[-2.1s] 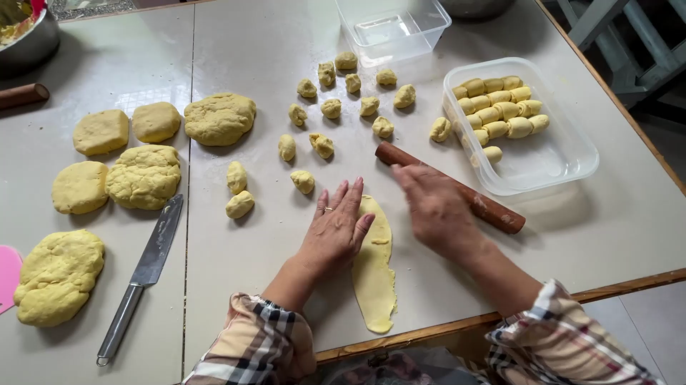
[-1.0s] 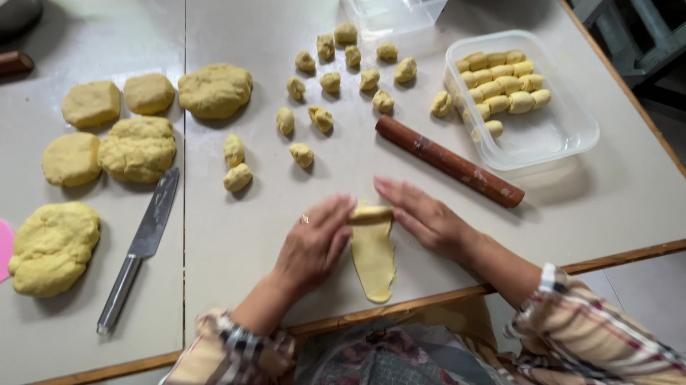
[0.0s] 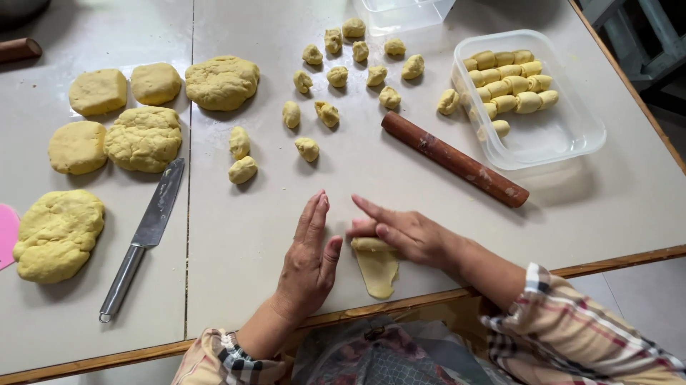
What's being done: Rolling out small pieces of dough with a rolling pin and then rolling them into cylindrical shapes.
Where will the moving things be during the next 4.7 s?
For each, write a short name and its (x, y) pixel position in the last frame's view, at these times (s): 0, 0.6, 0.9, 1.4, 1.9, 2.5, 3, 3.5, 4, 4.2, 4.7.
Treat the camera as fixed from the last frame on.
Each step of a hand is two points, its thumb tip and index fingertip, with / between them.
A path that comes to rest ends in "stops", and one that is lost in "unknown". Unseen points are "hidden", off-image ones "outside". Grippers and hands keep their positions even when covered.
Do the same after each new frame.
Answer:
yellow dough piece: (376, 263) (379, 274) (383, 275) (383, 292) (392, 289) (336, 244) (363, 263) (377, 269) (379, 238) (377, 227) (376, 212)
left hand: (337, 240)/(323, 201) (367, 274)/(373, 243) (377, 292)/(381, 270) (389, 314)/(372, 264) (398, 311)/(386, 278) (331, 260)/(326, 235) (362, 278)/(362, 251) (383, 275)/(377, 242) (383, 237)/(360, 200) (385, 228)/(370, 172) (415, 267)/(393, 219)
right hand: (378, 231)/(355, 196) (392, 265)/(375, 247) (396, 271)/(384, 245) (393, 301)/(385, 277) (405, 295)/(400, 278) (395, 312)/(379, 272) (412, 284)/(386, 261) (396, 284)/(380, 239) (375, 269)/(379, 224) (427, 186)/(436, 159) (448, 181)/(440, 146)

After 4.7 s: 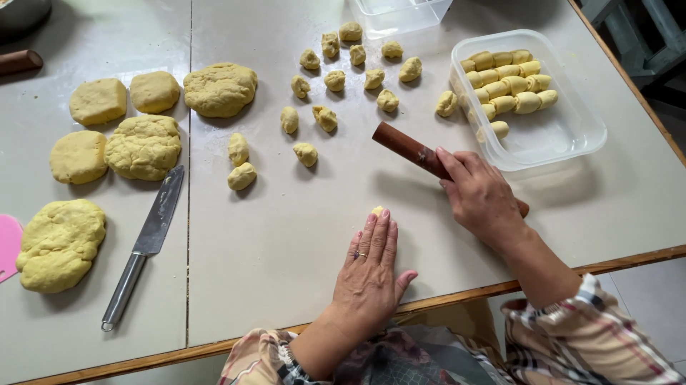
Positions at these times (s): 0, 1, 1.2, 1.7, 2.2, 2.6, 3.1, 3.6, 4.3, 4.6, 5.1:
wooden rolling pin: (448, 170) (435, 224) (432, 216) (437, 202) (422, 191) (426, 205) (432, 215) (431, 242) (431, 270) (438, 279) (432, 248)
yellow dough piece: (376, 216) (375, 236) stops
left hand: (416, 272)/(393, 223) (378, 239)/(371, 200) (372, 222)/(364, 192) (355, 191)/(343, 164) (353, 173)/(347, 137) (372, 211)/(364, 178) (377, 273)/(371, 222) (373, 300)/(373, 252) (377, 329)/(375, 278) (379, 330)/(372, 280) (379, 252)/(362, 212)
right hand: (449, 184)/(440, 149) (416, 239)/(399, 209) (409, 227)/(398, 195) (401, 213)/(393, 194) (388, 185)/(382, 180) (393, 233)/(383, 195) (406, 230)/(398, 199) (410, 270)/(389, 247) (414, 287)/(398, 268) (408, 296)/(402, 274) (394, 244)/(392, 214)

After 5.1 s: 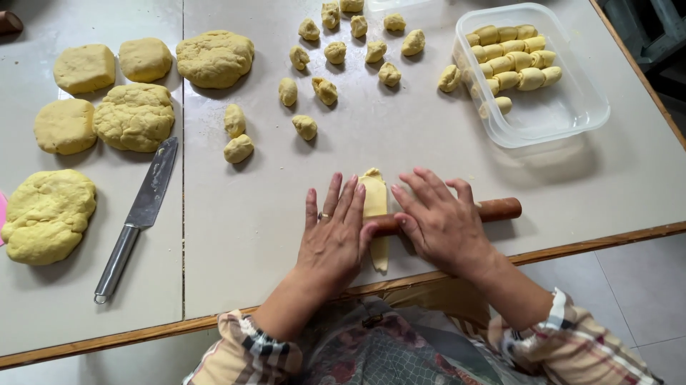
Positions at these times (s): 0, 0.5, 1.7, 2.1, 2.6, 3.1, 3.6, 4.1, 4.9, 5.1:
wooden rolling pin: (434, 219) (429, 198) (435, 190) (431, 212) (433, 232) (432, 232) (441, 253) (438, 228) (446, 257) (445, 259)
left hand: (380, 225)/(362, 186) (366, 175)/(346, 135) (373, 155)/(366, 123) (375, 218)/(373, 181) (380, 278)/(370, 221) (383, 249)/(367, 205) (383, 324)/(376, 266) (385, 293)/(346, 217) (374, 273)/(303, 209) (382, 298)/(371, 242)
right hand: (395, 217)/(393, 187) (384, 212)/(380, 188) (379, 188)/(387, 161) (382, 221)/(375, 197) (401, 266)/(384, 237) (382, 244)/(376, 212) (406, 299)/(392, 276) (412, 241)/(398, 206) (411, 267)/(393, 240) (409, 271)/(386, 251)

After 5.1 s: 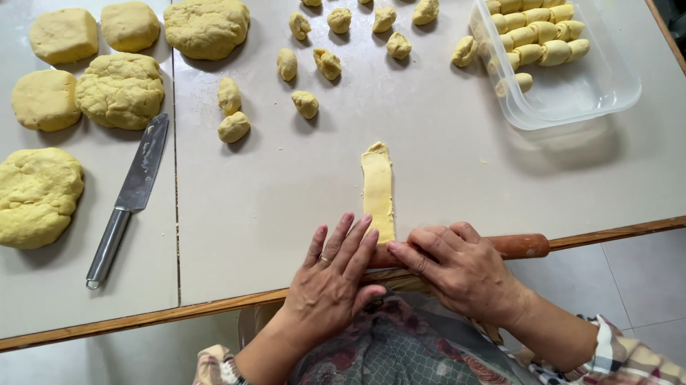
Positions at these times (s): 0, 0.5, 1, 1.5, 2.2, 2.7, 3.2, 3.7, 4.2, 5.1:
wooden rolling pin: (454, 251) (448, 223) (445, 210) (441, 187) (436, 162) (429, 142) (432, 121) (438, 150) (434, 146) (433, 187)
left hand: (386, 289)/(375, 231) (376, 220)/(365, 189) (382, 208)/(367, 162) (369, 158)/(349, 114) (357, 134)/(351, 79) (357, 111)/(354, 59) (357, 72)/(337, 32) (404, 181)/(357, 134) (377, 147)/(360, 102) (381, 225)/(372, 175)
right hand: (415, 263)/(392, 242) (403, 234)/(388, 193) (403, 213)/(396, 182) (402, 196)/(393, 170) (394, 160)/(389, 140) (393, 148)/(389, 124) (399, 88)/(403, 101) (386, 128)/(407, 108) (382, 143)/(383, 110) (396, 214)/(383, 180)

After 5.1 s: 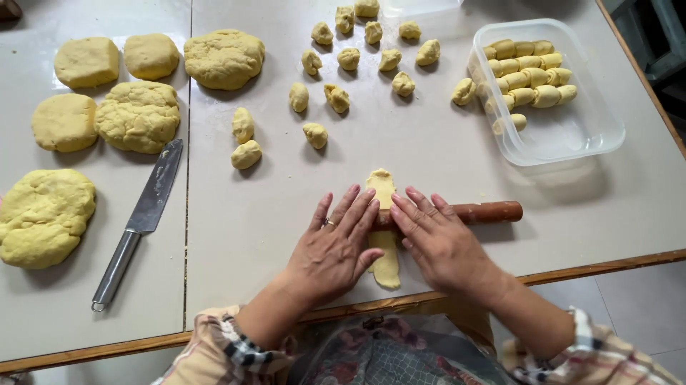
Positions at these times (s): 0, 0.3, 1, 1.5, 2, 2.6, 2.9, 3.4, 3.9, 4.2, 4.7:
wooden rolling pin: (436, 216) (437, 218) (438, 255) (441, 273) (438, 270) (478, 240) (474, 267) (499, 194) (500, 191) (500, 193) (444, 222)
left hand: (387, 253)/(377, 203) (382, 210)/(373, 179) (384, 252)/(374, 211) (383, 277)/(376, 234) (403, 310)/(375, 234) (408, 300)/(352, 212) (403, 308)/(336, 211) (370, 193)/(367, 152) (367, 201)/(366, 153) (358, 186)/(363, 146) (370, 201)/(379, 163)
right hand: (400, 242)/(389, 209) (385, 216)/(381, 185) (385, 264)/(386, 221) (390, 293)/(389, 250) (390, 280)/(391, 234) (466, 208)/(459, 218) (442, 244)/(449, 251) (426, 173)/(416, 155) (401, 192)/(385, 155) (424, 167)/(425, 135) (398, 229)/(390, 197)

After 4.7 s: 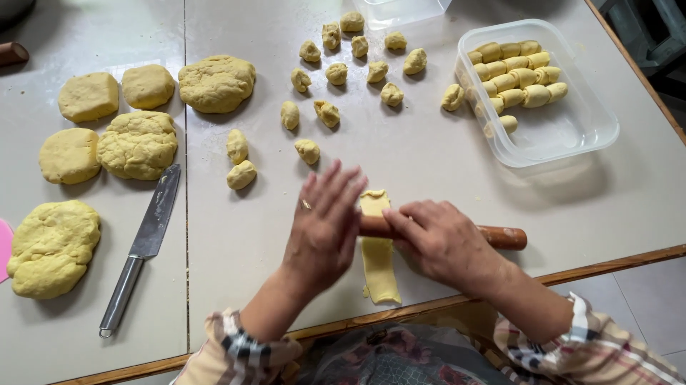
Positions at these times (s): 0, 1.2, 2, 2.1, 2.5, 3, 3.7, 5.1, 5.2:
wooden rolling pin: (437, 231) (426, 178) (428, 210) (429, 211) (427, 187) (425, 179) (435, 227) (440, 276) (443, 297)
left hand: (362, 214)/(367, 178) (368, 157)/(354, 125) (378, 239)/(369, 195) (377, 242)/(368, 198) (378, 187)/(362, 150) (382, 185)/(369, 155) (377, 214)/(363, 179) (354, 319)/(344, 267) (357, 324)/(345, 273)
right hand: (393, 241)/(383, 210) (388, 165)/(378, 142) (393, 232)/(385, 195) (394, 236)/(387, 200) (379, 181)/(383, 149) (380, 174)/(379, 147) (392, 208)/(391, 183) (426, 290)/(413, 258) (420, 312)/(401, 280)

